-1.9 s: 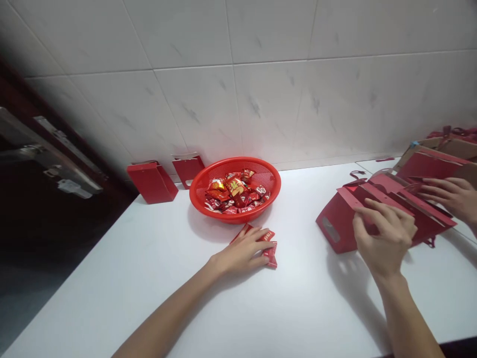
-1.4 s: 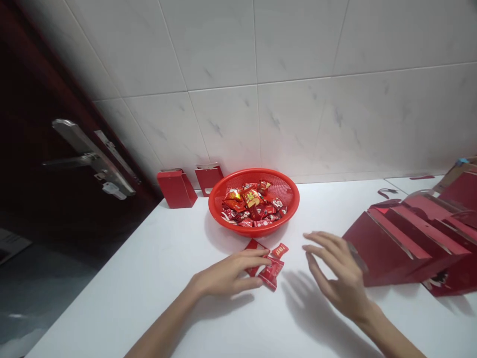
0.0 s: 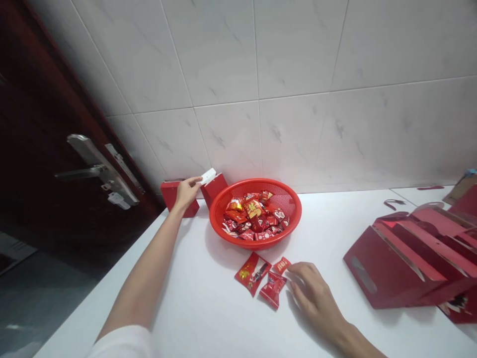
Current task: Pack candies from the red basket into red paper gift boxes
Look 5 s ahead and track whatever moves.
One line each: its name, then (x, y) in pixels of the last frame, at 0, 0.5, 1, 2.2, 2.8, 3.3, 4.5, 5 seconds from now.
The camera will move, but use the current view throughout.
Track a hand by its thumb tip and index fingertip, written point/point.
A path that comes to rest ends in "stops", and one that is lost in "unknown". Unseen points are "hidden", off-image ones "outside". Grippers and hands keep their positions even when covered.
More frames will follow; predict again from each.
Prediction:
red paper gift box with window: (214, 188) (164, 238) (222, 315) (224, 324) stops
large red and gold candy packet: (253, 272) (253, 272) (253, 272) (252, 270) (247, 270) (249, 269) (284, 204) (280, 199)
pinkish-red wrapped candy: (273, 288) (273, 288) (273, 288) (276, 277) (277, 277) (268, 270) (303, 203) (300, 200)
small orange-red wrapped candy: (281, 266) (283, 265) (284, 265) (287, 273) hidden hidden (294, 291) (284, 265)
left hand: (200, 184)/(203, 179) (133, 207)/(139, 202) (212, 266)/(207, 280) (256, 277)/(253, 271) (251, 273)/(254, 265) (255, 271)/(260, 261) (288, 293)/(304, 299) (286, 276)/(291, 269)
right hand: (295, 279)/(287, 276) (289, 281)/(284, 261) (282, 267)/(276, 266) (277, 290)/(275, 271) (275, 286)/(269, 262) (265, 285)/(258, 254) (296, 217)/(294, 196) (292, 212)/(288, 199)

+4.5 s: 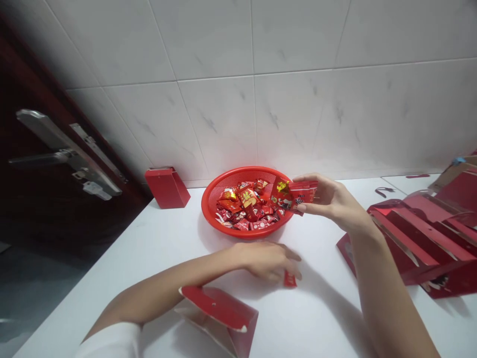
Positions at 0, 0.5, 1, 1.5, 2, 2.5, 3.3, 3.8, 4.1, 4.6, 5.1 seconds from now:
large red and gold candy packet: (282, 193) (278, 188) (254, 182) (260, 181) (262, 181) (262, 181) stops
pinkish-red wrapped candy: (303, 192) (299, 189) (271, 186) (274, 186) (275, 185) (275, 185) stops
small orange-red wrapped candy: (290, 278) (281, 255) (228, 200) hidden hidden hidden hidden hidden hidden hidden hidden
left hand: (283, 281)/(299, 286) (282, 266)/(288, 259) (249, 199)/(237, 209) (231, 207)/(227, 216) (224, 224)/(239, 202) (229, 221)/(240, 208) (235, 199)/(233, 205) (228, 193)/(233, 190) (235, 203)/(244, 205) (240, 219)/(250, 203) (239, 210)/(243, 209)
right hand: (296, 207)/(293, 184) (290, 202)/(286, 187) (260, 195)/(254, 185) (259, 190)/(263, 182) (260, 189)/(265, 182) (261, 189)/(266, 182) (262, 188)/(267, 182) stops

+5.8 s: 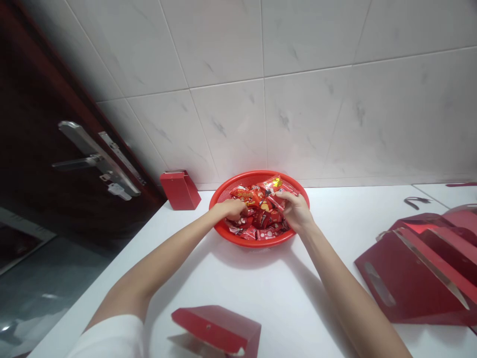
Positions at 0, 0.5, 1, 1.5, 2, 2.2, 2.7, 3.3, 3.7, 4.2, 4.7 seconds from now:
red paper gift box with window: (218, 333) (218, 333) (218, 333) (218, 333) (218, 333) (218, 333) (242, 305) (266, 266) (263, 272) (263, 274) (268, 275)
large red and gold candy packet: (274, 187) (273, 187) (273, 187) (272, 187) (268, 189) (267, 186) (272, 190) (264, 236) (260, 247) (265, 252) (255, 255)
pinkish-red wrapped candy: (289, 191) (289, 190) (288, 190) (288, 189) (286, 192) (288, 192) (302, 195) (294, 230) (283, 241) (288, 251) (288, 249)
small orange-red wrapped candy: hidden hidden hidden hidden (222, 211) (191, 255) (226, 273) (240, 243) (240, 253) (254, 267) hidden
left hand: (233, 218)/(246, 220) (233, 224)/(246, 218) (232, 213)/(235, 217) (237, 224)/(234, 220) (228, 220)/(216, 211) (200, 276)/(208, 271) (236, 283)/(249, 286) (260, 256)/(270, 249) (248, 263)/(251, 268) (246, 273)/(262, 270) (257, 273)/(259, 270)
right hand: (275, 193)/(279, 193) (275, 194)/(280, 195) (275, 194)/(278, 193) (275, 195)/(279, 193) (270, 199)/(275, 194) (272, 197)/(273, 189) (282, 208)/(279, 188) (283, 253)/(268, 233) (275, 261)/(263, 249) (283, 265)/(268, 255) (272, 266)/(257, 251)

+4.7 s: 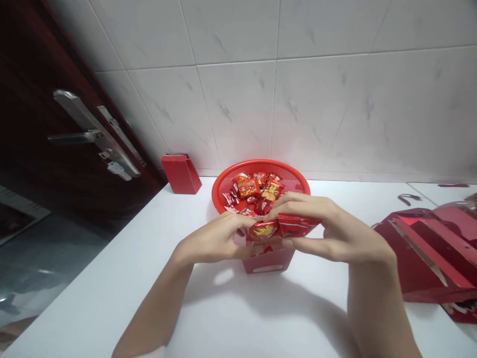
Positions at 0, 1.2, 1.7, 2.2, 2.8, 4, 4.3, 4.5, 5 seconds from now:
red paper gift box with window: (267, 256) (263, 254) (261, 251) (255, 251) (254, 252) (255, 240) (261, 242) (267, 247) (256, 247)
pinkish-red wrapped candy: (296, 226) (273, 234) hidden hidden hidden hidden hidden hidden hidden
left hand: (262, 250)/(263, 248) (250, 249)/(266, 222) (252, 239)/(263, 221) (246, 236)/(262, 228) (243, 236)/(258, 223) (238, 215)/(249, 198) (240, 206)/(243, 173) (244, 209)/(245, 199) (242, 205)/(244, 201)
right hand: (280, 241)/(266, 227) (278, 234)/(254, 229) (268, 230)/(254, 222) (262, 226)/(268, 228) (256, 238)/(249, 239) (268, 215)/(262, 186) (273, 202)/(267, 193) (281, 201)/(273, 199) (275, 212)/(272, 207)

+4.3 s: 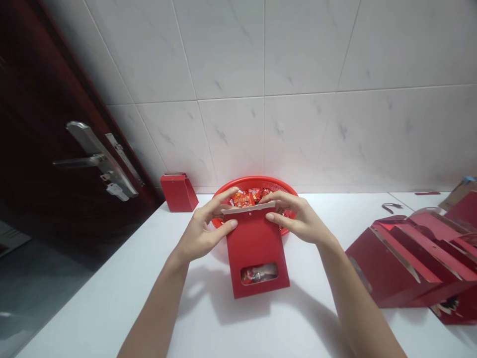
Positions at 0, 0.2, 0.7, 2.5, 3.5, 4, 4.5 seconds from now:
red paper gift box with window: (257, 253) (263, 257) (253, 258) (272, 272) outside outside hidden
left hand: (238, 219)/(239, 190) (241, 222)/(242, 213) (239, 218)/(241, 214) (250, 251)/(237, 256) (250, 249)/(253, 239) (212, 222)/(214, 215) (216, 207)/(217, 202)
right hand: (266, 214)/(261, 206) (272, 213)/(265, 211) (268, 222)/(265, 219) (280, 250)/(283, 258) outside unknown

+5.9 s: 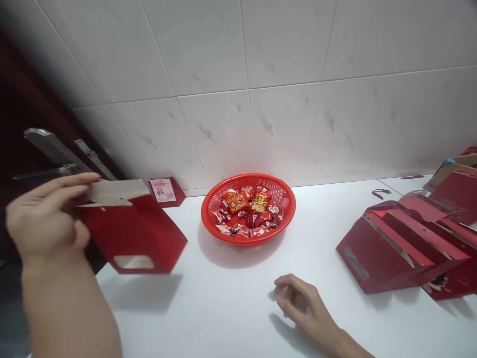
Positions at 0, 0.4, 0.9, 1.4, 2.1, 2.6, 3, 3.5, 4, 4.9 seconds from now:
red paper gift box with window: (134, 231) (273, 269) (270, 284) stops
left hand: (100, 191)/(103, 183) (249, 250)/(263, 257) (243, 231)/(253, 229) (228, 228)/(233, 220) (236, 211)/(243, 206) (229, 234)/(239, 224) (234, 209)/(237, 213) (232, 213)/(238, 215) (232, 223)/(244, 218) (243, 210)/(250, 206)
right hand: (278, 299)/(274, 290) (282, 300)/(286, 255) (283, 300)/(280, 266) (305, 284)/(293, 256) (297, 287)/(289, 257) (298, 283)/(289, 257) (298, 284)/(289, 258) (297, 285)/(286, 259) stops

